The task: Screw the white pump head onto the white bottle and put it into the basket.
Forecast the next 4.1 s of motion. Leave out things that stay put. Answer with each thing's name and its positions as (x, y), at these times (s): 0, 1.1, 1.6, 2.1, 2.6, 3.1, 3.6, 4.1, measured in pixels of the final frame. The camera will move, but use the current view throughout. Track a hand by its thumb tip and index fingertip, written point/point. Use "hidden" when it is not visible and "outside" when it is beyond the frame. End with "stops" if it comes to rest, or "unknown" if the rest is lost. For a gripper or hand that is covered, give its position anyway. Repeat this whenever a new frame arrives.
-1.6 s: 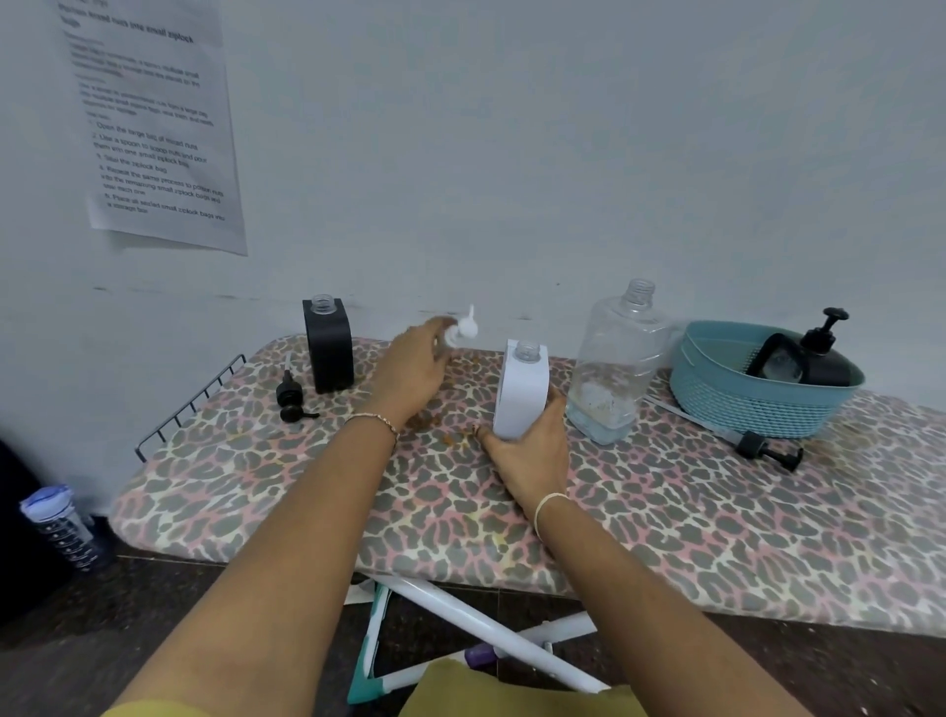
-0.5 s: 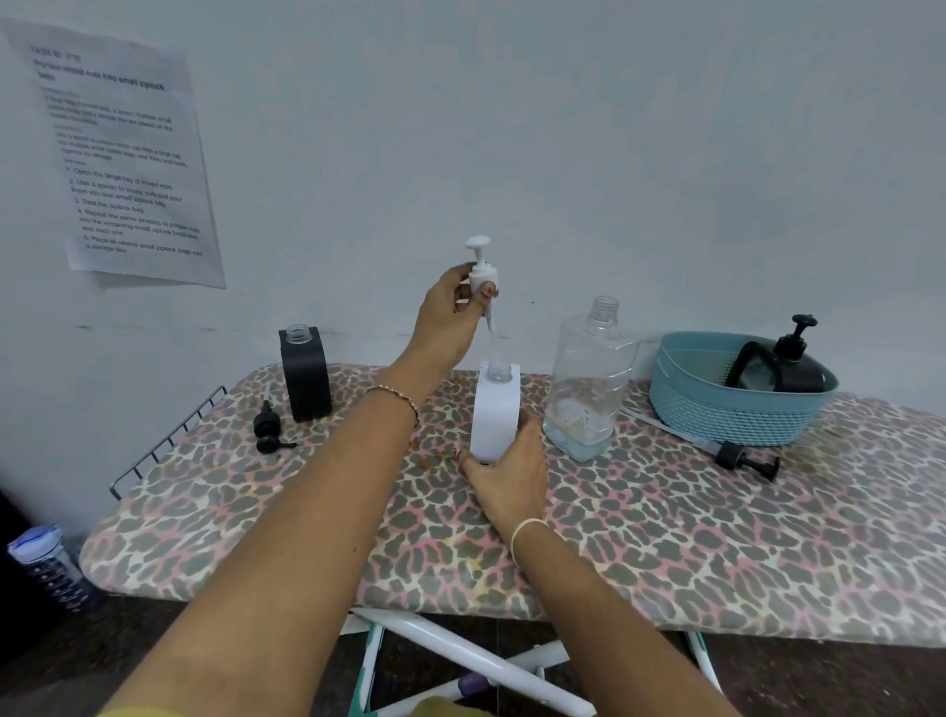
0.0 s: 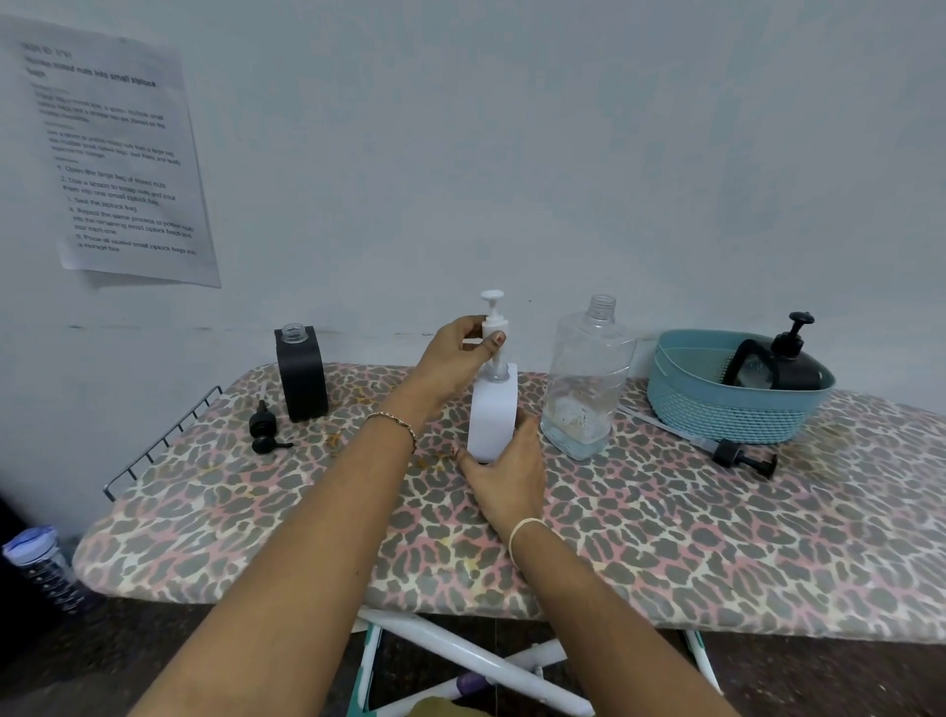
white pump head: (494, 318) (502, 345) stops
left hand: (503, 332)/(495, 321) (516, 352)/(500, 348) (490, 355)/(488, 330) (522, 360)/(498, 343) (499, 356)/(493, 350) (517, 356)/(486, 351) (524, 359)/(498, 354) (506, 355)/(505, 362)

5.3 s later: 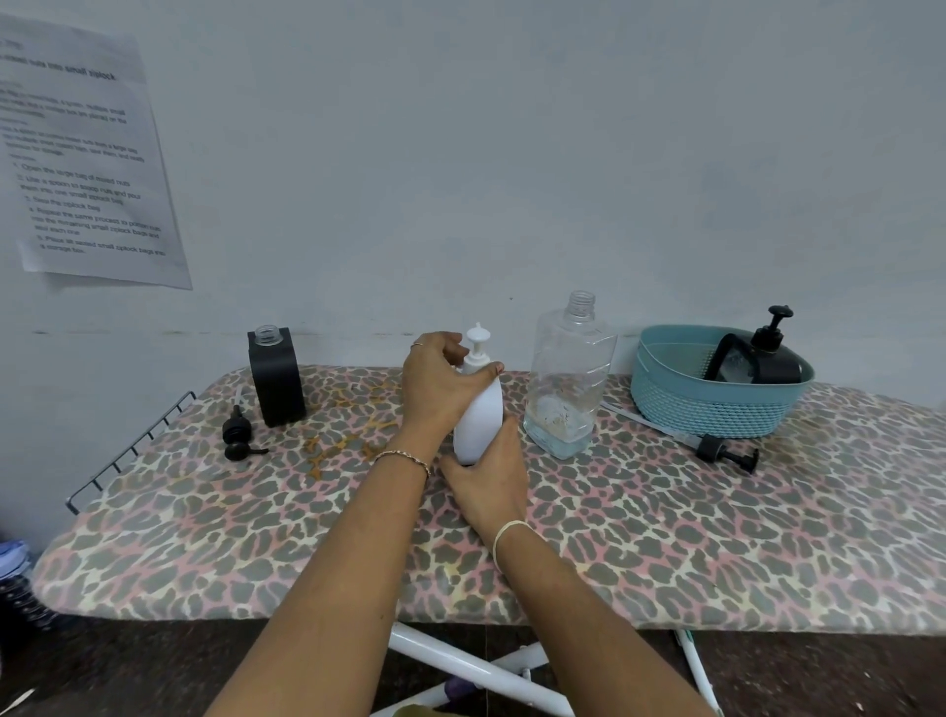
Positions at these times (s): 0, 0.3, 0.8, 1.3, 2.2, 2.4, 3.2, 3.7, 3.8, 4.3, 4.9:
white pump head: (477, 346) (479, 347) (480, 348) (479, 347) (473, 349) (487, 355) (727, 311) (761, 254) (755, 259) (739, 321) (740, 325)
white bottle: (479, 417) (478, 415) (478, 416) (478, 415) (472, 412) (478, 429) (692, 391) (732, 331) (728, 335) (727, 370) (729, 373)
left hand: (502, 365)/(468, 352) (492, 370)/(473, 348) (503, 362)/(475, 347) (495, 366)/(483, 354) (486, 375)/(479, 353) (497, 380)/(498, 362) (731, 325)/(717, 303) (782, 264)/(762, 261) (768, 270)/(755, 270) (746, 322)/(741, 327) (752, 339)/(739, 321)
right hand: (442, 452)/(482, 425) (442, 454)/(484, 422) (441, 452)/(483, 423) (441, 451)/(484, 419) (448, 448)/(492, 410) (494, 438)/(513, 419) (721, 376)/(736, 348) (741, 306)/(791, 292) (734, 310)/(782, 301) (721, 354)/(755, 354) (720, 363)/(748, 360)

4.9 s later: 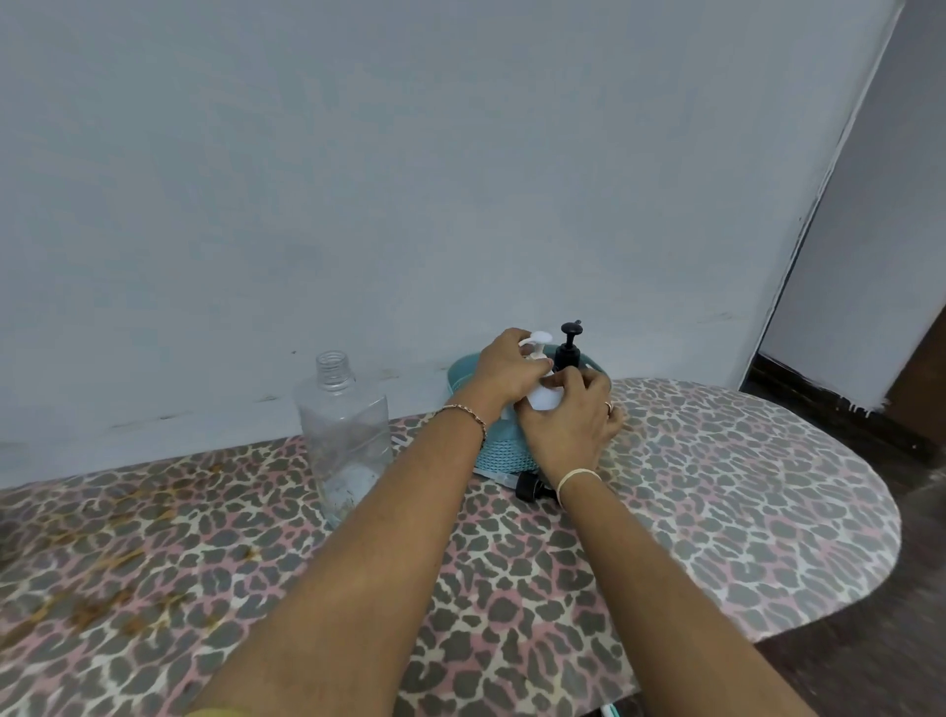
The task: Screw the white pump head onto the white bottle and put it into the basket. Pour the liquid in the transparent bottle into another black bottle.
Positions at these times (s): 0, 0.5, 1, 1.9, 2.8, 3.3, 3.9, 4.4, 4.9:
black bottle: outside outside outside outside (168, 496) (265, 499) (258, 513) (264, 505) (270, 505)
large transparent bottle: (346, 441) (346, 441) (346, 441) (346, 441) (346, 441) (346, 441) (348, 448) (351, 429) (387, 450)
left hand: (548, 363)/(537, 343) (494, 403)/(485, 364) (266, 592)/(267, 568) outside (169, 517)/(129, 493) (289, 531)/(214, 487) (268, 534)/(200, 477) (279, 528)/(215, 477) (284, 528)/(225, 481)
right hand: (522, 393)/(549, 384) (487, 440)/(512, 411) (291, 585)/(296, 570) (120, 546)/(140, 567) (230, 539)/(238, 517) (332, 510)/(355, 502) (297, 464)/(365, 418) (333, 466)/(361, 401) (400, 475)/(354, 404)

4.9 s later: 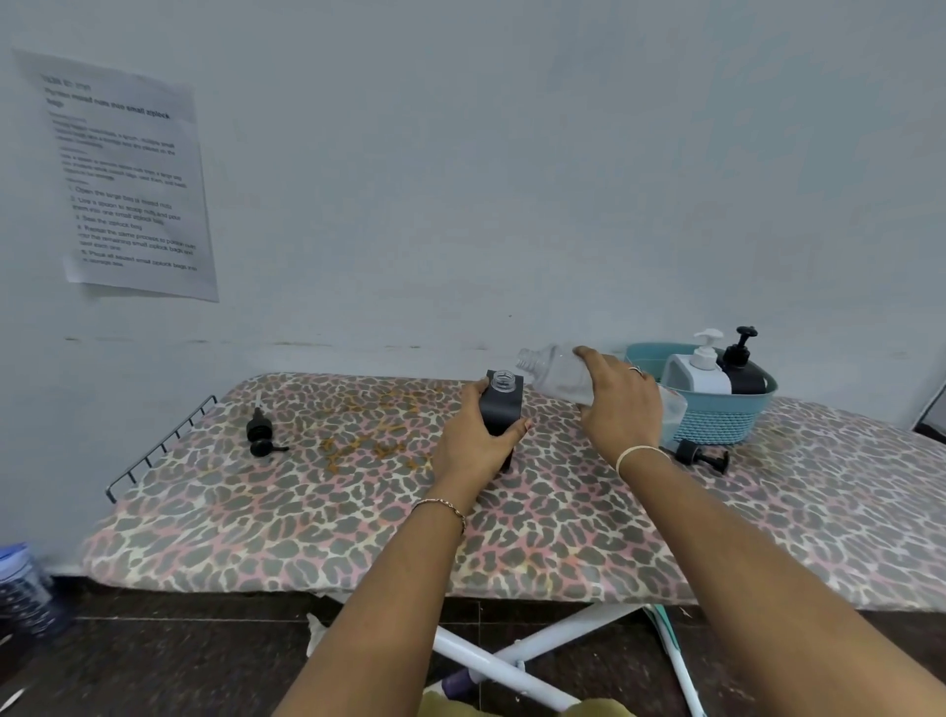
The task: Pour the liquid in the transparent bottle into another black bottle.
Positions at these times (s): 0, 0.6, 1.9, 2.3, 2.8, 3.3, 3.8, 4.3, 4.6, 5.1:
large transparent bottle: (599, 386) (602, 383) (603, 369) (603, 365) (603, 362) (603, 363) (604, 374) (601, 375) (599, 372) (598, 363)
left hand: (529, 418)/(488, 383) (529, 418)/(488, 384) (531, 419)/(490, 385) (530, 419)/(489, 387) (532, 419)/(491, 387) (528, 409)/(493, 387) (525, 416)/(493, 386) (508, 418)/(491, 380) (498, 415)/(489, 378) (498, 415)/(488, 378)
right hand: (607, 404)/(582, 349) (605, 398)/(574, 350) (612, 393)/(573, 346) (613, 388)/(573, 344) (612, 387)/(573, 344) (611, 387)/(572, 343) (610, 396)/(576, 349) (607, 388)/(572, 346) (604, 381)/(570, 342) (602, 375)/(565, 338)

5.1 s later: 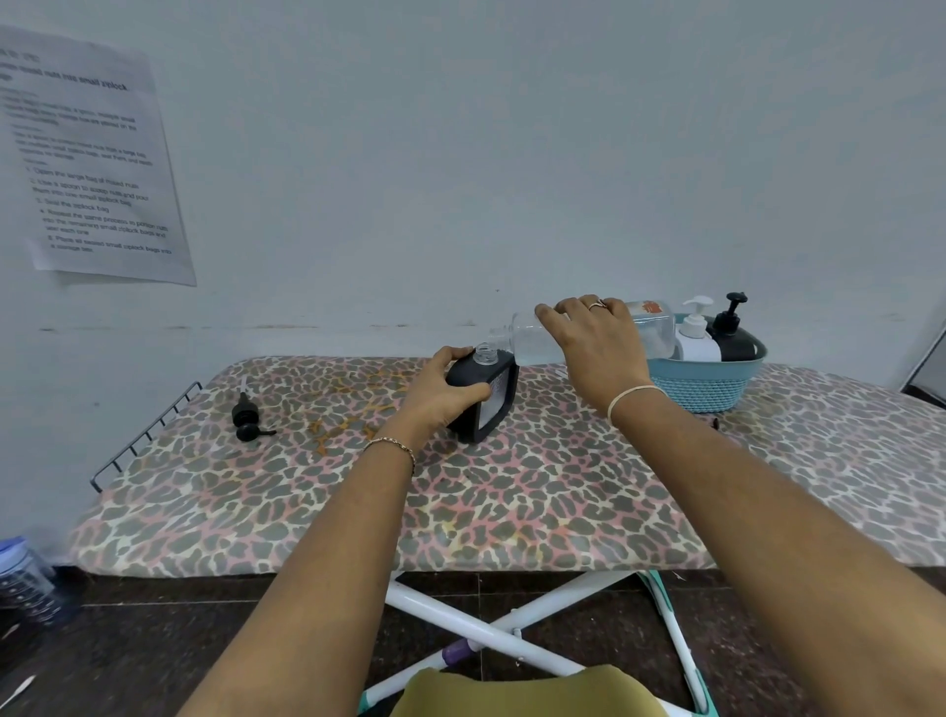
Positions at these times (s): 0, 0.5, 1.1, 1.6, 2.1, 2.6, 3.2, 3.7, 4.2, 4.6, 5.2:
large transparent bottle: (585, 334) (584, 333) (584, 332) (583, 330) (583, 329) (581, 328) (580, 326) (579, 324) (578, 318) (575, 313) (573, 305)
left hand: (486, 391)/(474, 353) (486, 390)/(474, 353) (487, 390)/(475, 354) (483, 388)/(473, 350) (480, 386)/(473, 340) (494, 365)/(475, 342) stops
right hand: (590, 346)/(551, 310) (591, 346)/(550, 308) (588, 344)/(551, 308) (584, 342)/(548, 305) (584, 340)/(547, 305) (584, 340)/(547, 305) (582, 336)/(545, 302) (580, 331)/(544, 302) (577, 326)/(539, 299) (576, 321)/(536, 296) (568, 315)/(530, 292)

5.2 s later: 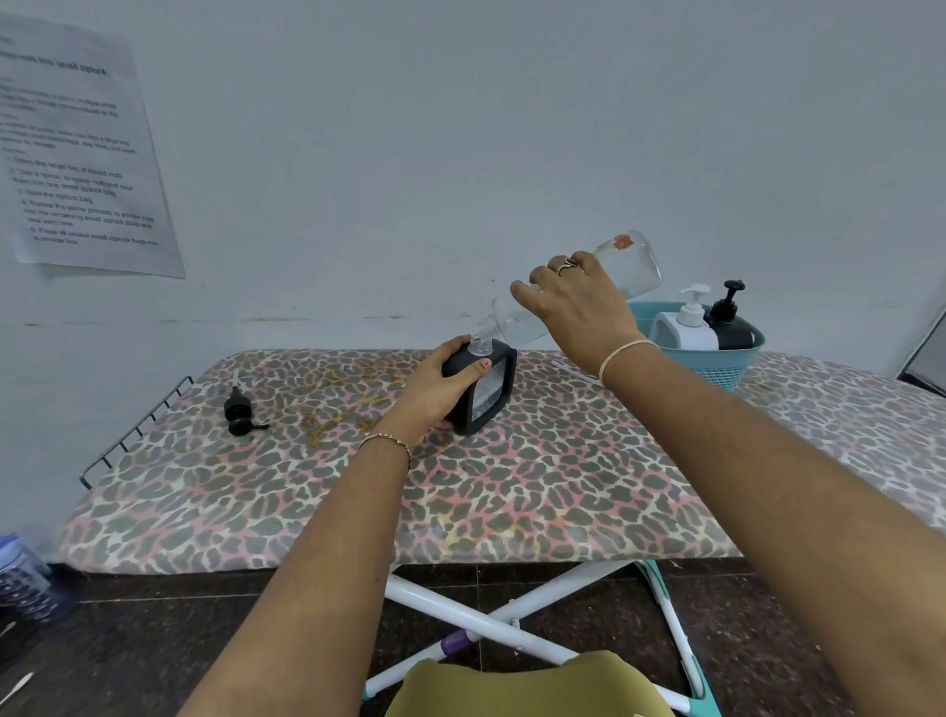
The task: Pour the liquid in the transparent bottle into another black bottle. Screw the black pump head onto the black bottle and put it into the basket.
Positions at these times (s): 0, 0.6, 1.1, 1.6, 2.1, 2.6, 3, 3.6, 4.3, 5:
large transparent bottle: (569, 294) (562, 282) (552, 270) (540, 259) (562, 286) (571, 328) (582, 346) stops
black pump head: (238, 412) (238, 412) (238, 412) (238, 412) (238, 412) (238, 412) (238, 412) (238, 412) (238, 412) (257, 408)
left hand: (487, 358)/(471, 336) (486, 358)/(472, 337) (482, 358)/(471, 338) (482, 357)/(472, 337) (483, 355)/(474, 334) (481, 356)/(474, 336) (479, 356)/(473, 333) (481, 355)/(473, 333) (339, 379)/(330, 360) (250, 424)/(274, 408)
right hand: (564, 305)/(526, 281) (555, 290)/(517, 277) (540, 282)/(510, 279) (528, 277)/(508, 283) (563, 296)/(520, 280) (546, 339)/(583, 305) (559, 344)/(605, 332) (565, 356)/(629, 333) (429, 404)/(519, 363) (427, 416)/(506, 374)

